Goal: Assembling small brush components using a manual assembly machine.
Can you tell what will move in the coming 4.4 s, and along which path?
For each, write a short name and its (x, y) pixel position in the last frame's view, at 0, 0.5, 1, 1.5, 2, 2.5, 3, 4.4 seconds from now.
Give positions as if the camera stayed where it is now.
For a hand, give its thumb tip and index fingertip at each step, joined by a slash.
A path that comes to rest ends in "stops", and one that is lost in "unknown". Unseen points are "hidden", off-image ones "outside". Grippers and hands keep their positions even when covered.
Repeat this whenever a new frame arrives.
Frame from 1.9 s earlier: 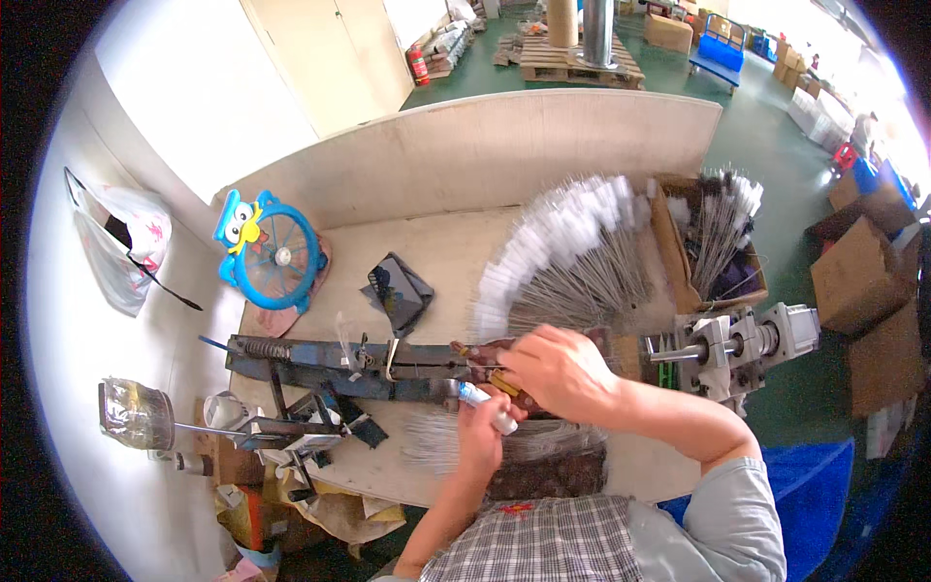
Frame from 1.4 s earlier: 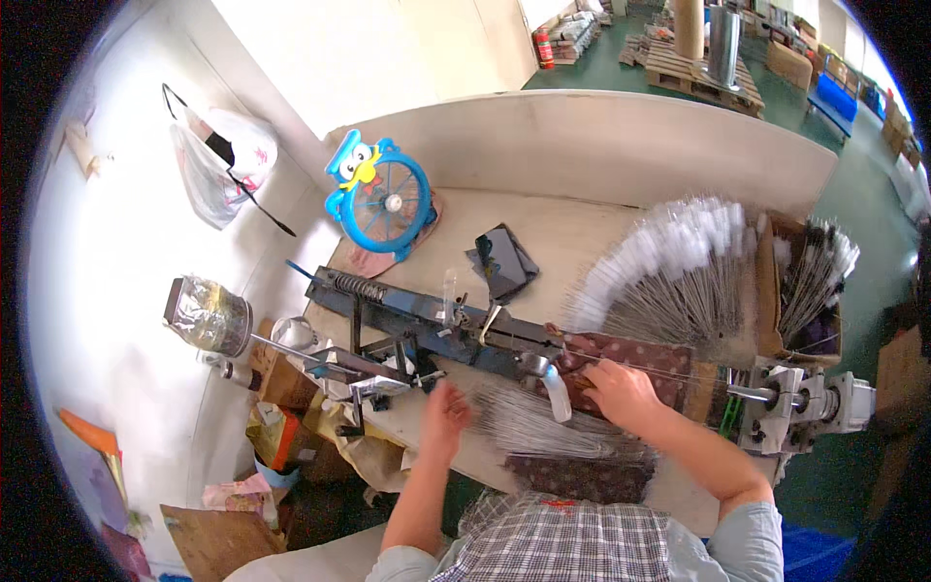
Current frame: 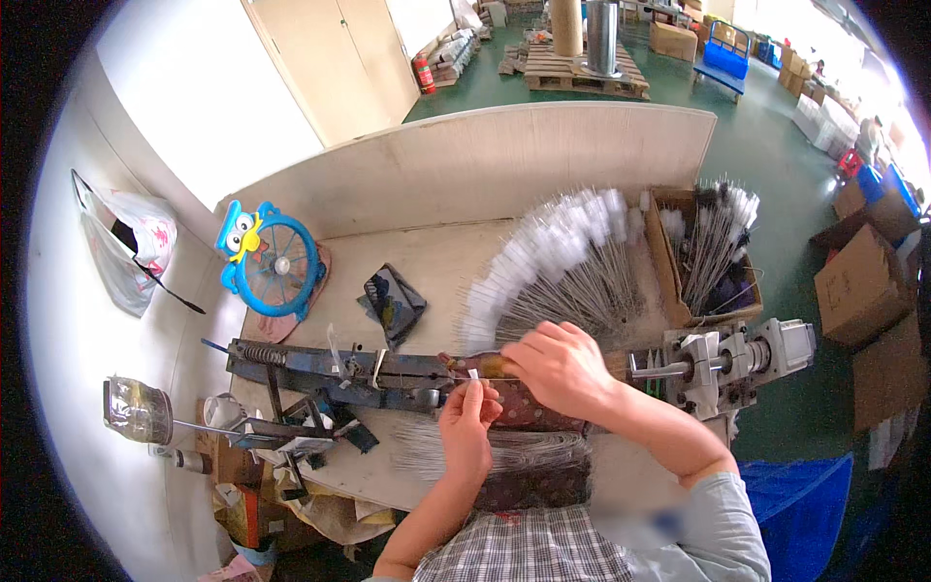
small yellow spreader tool: (492, 364) (491, 371) hidden hidden hidden hidden hidden (491, 392)
left hand: (472, 385)/(479, 386) (457, 379)/(485, 377) (477, 385)/(477, 378) (470, 387)/(475, 380) (470, 385)/(477, 380) (477, 384)/(478, 375) (474, 383)/(475, 382) (342, 447)/(357, 441)
right hand: (514, 377)/(509, 361) (490, 383)/(493, 363) (493, 395)/(487, 378) (489, 394)/(480, 373) (488, 397)/(481, 375) (498, 394)/(491, 373) (497, 395)/(489, 375) (570, 436)/(571, 431)

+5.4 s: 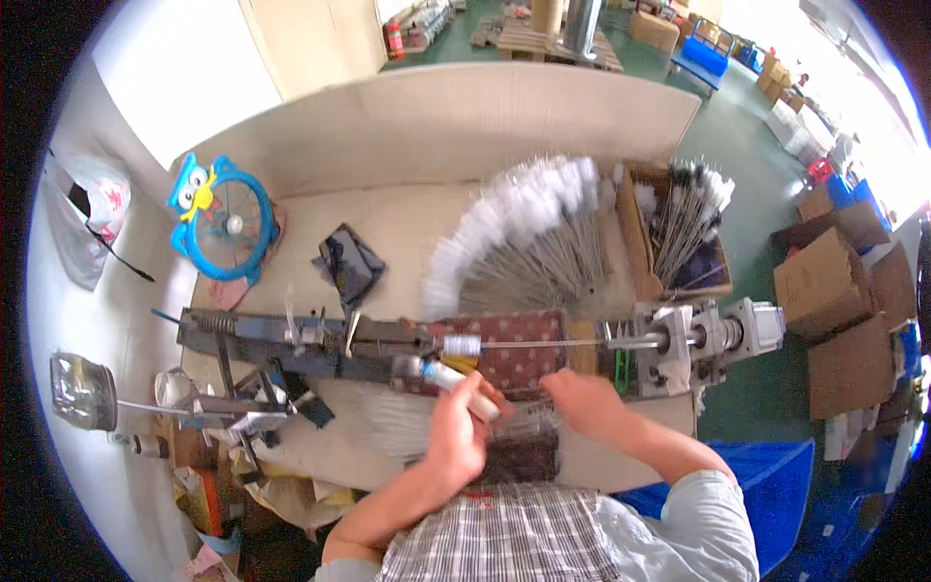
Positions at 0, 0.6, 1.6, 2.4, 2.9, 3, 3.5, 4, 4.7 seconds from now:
white-wrapped clamp lever: (463, 387) (367, 385) (367, 385) (432, 386) stops
small yellow spreader tool: (460, 361) (460, 361) (460, 361) (460, 361) (464, 374) (460, 374) (478, 357) (507, 360) (458, 346)
wire brush stem: hidden (566, 288) (513, 343) stops
white bristle tuft: hidden hidden hidden hidden (302, 401) (300, 404) (383, 390) (480, 340) (441, 345)
left hand: (469, 375)/(475, 381) (517, 431)/(533, 433) (430, 406)/(437, 407) (444, 374)/(445, 368) (323, 395)/(335, 398) (298, 406)/(313, 408) (381, 402)/(395, 406) (475, 350)/(488, 351) (413, 344)/(456, 348)
right hand: (559, 393)/(553, 379) (672, 305)/(662, 283) (441, 353)/(443, 347) (476, 381)/(474, 367) (475, 380)/(472, 368) (474, 379)/(470, 367) (502, 358)/(495, 342) (523, 360)/(517, 342) (459, 348)/(461, 329)

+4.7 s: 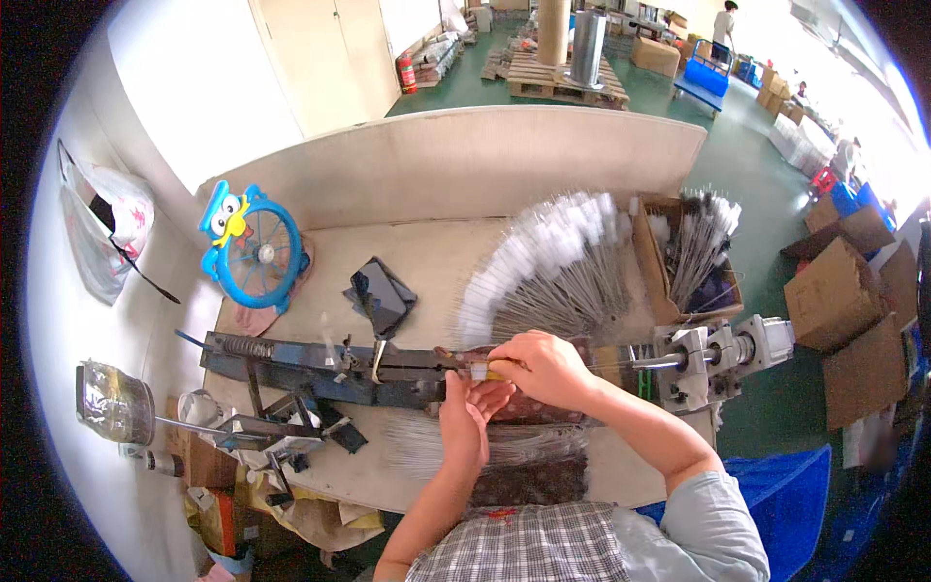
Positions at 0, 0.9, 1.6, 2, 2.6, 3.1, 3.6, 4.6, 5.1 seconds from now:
wire brush stem: (543, 367) (547, 365) (544, 366) (550, 366) (546, 369) (564, 366) (574, 367) (574, 367) (563, 378)
white bristle tuft: (479, 371) (472, 368) (472, 367) (479, 369) (483, 370) (493, 370) (493, 370) (493, 370) (509, 385)
left hand: (450, 371)/(490, 374) (472, 382)/(473, 370) (469, 378)/(475, 374) (479, 376)/(475, 373) (463, 373)/(477, 365) (456, 400)/(467, 384) (246, 475)/(257, 470) (408, 421)/(448, 425) (583, 370)/(584, 356)
right hand: (495, 373)/(495, 356) (499, 386)/(493, 365) (499, 383)/(495, 363) (505, 383)/(502, 364) (526, 382)/(522, 364) (543, 382)/(533, 363) (571, 432)/(563, 417) (618, 429)/(611, 414) (663, 342)/(648, 331)

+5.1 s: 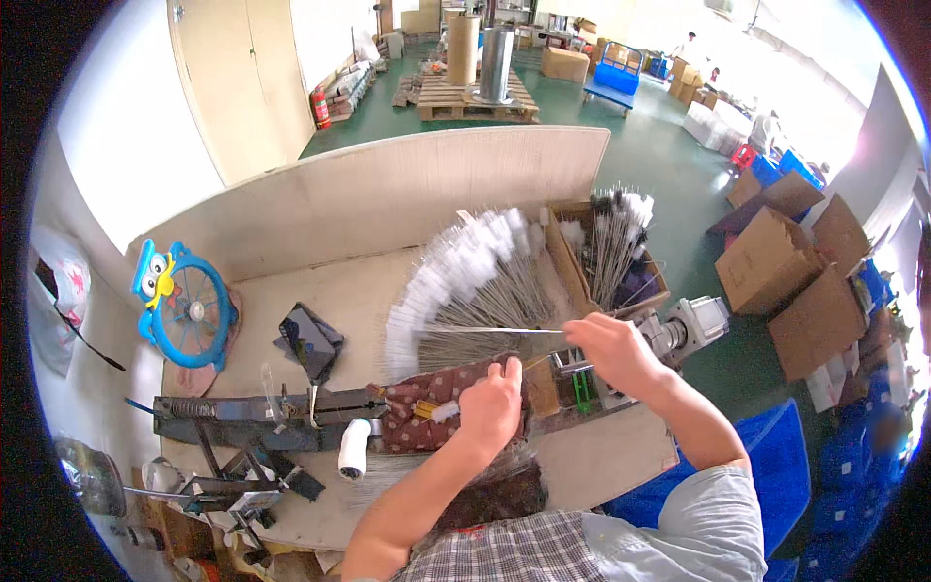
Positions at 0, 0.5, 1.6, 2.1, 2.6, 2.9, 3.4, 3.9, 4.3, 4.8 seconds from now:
white-wrapped clamp lever: (354, 448) (354, 448) (413, 437) stops
small yellow spreader tool: (426, 409) (426, 409) hidden hidden (442, 427) (457, 391) (488, 387) (410, 389) (428, 395) hidden
wire brush stem: (492, 330) (482, 363) (481, 384) stops
white bristle tuft: hidden hidden hidden hidden (296, 475) (369, 456) (459, 387) (411, 401) (412, 398) (405, 401)
left hand: (516, 383)/(513, 370) (495, 388)/(494, 382) (413, 435)/(414, 437) (396, 447)/(384, 445) (289, 483)/(300, 484) (366, 466)/(376, 468) (455, 398)/(462, 396) (408, 408)/(420, 410) (382, 408)/(411, 397) (409, 410)/(410, 405)
right hand: (588, 343)/(571, 335) (543, 366)/(542, 359) (417, 400)/(419, 399) (442, 429)/(431, 416) (467, 427)/(444, 416) (476, 391)/(466, 375) (501, 386)/(495, 378) (427, 393)/(427, 382) (427, 406)/(421, 382) (429, 412)/(420, 397)

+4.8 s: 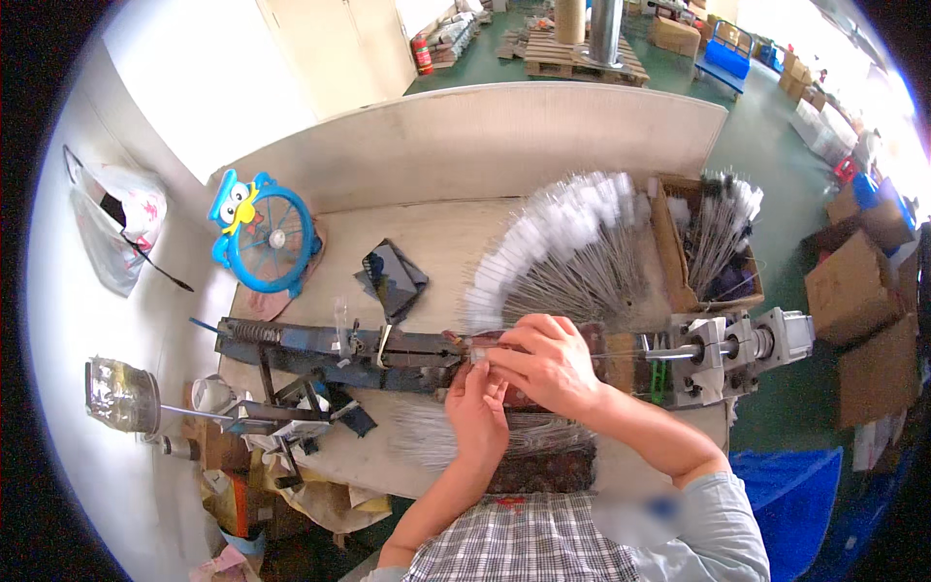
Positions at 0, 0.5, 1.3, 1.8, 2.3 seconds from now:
left hand: (481, 365)/(483, 361) (484, 363)/(486, 355) (482, 362)/(488, 357) (451, 371)/(488, 355) (261, 462)/(280, 462)
right hand: (502, 372)/(495, 355) (507, 374)/(499, 351) (511, 368)/(510, 345) (548, 373)/(541, 362) (577, 420)/(575, 414)

